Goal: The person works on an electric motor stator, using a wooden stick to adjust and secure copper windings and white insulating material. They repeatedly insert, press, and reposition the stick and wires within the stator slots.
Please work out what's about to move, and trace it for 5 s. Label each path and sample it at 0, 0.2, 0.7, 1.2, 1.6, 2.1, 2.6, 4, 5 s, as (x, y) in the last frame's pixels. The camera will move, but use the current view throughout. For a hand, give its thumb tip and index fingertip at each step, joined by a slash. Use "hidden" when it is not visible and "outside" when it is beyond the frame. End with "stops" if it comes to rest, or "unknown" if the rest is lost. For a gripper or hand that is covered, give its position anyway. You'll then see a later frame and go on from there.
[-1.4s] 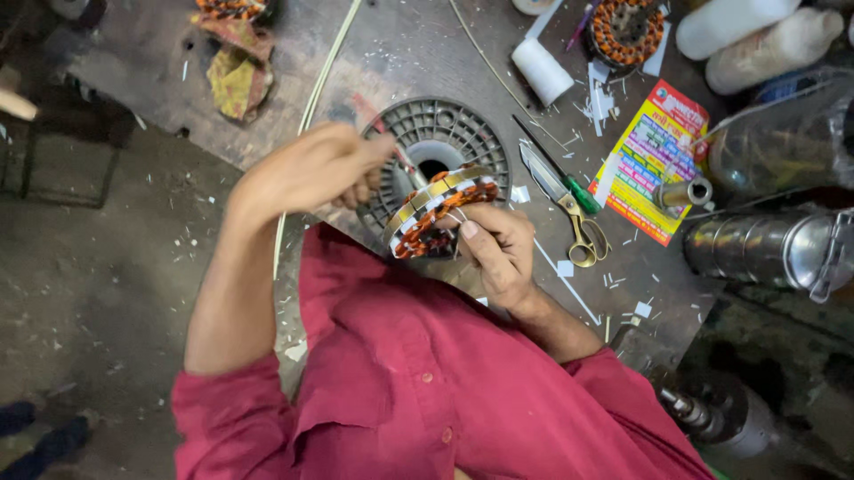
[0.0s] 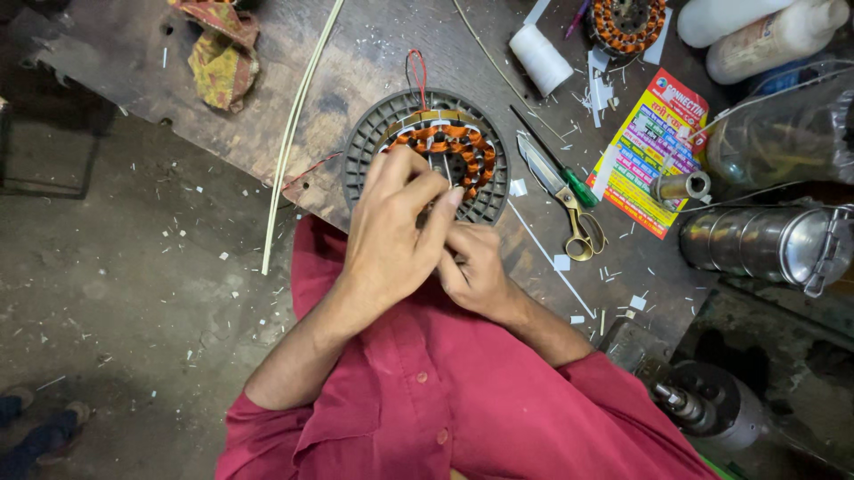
white binding string: (446, 173) (447, 183) (435, 165) (449, 187) (455, 194) (461, 168) (468, 175) (433, 172) (440, 191)
left hand: (457, 197)/(445, 193) (448, 203)/(445, 199) (430, 199)/(434, 180) (445, 209)/(448, 204) (413, 205)/(426, 188) (426, 203)/(425, 204) (429, 239)/(449, 221) (443, 211)/(440, 209) (410, 190)/(405, 188)
right hand: (435, 245)/(431, 240) (440, 261)/(435, 251) (455, 166)/(451, 155) (451, 200)/(458, 183) (571, 199)/(549, 202) (597, 173)/(574, 176) (593, 228)/(578, 227) (459, 188)/(461, 180) (469, 210)/(496, 220)

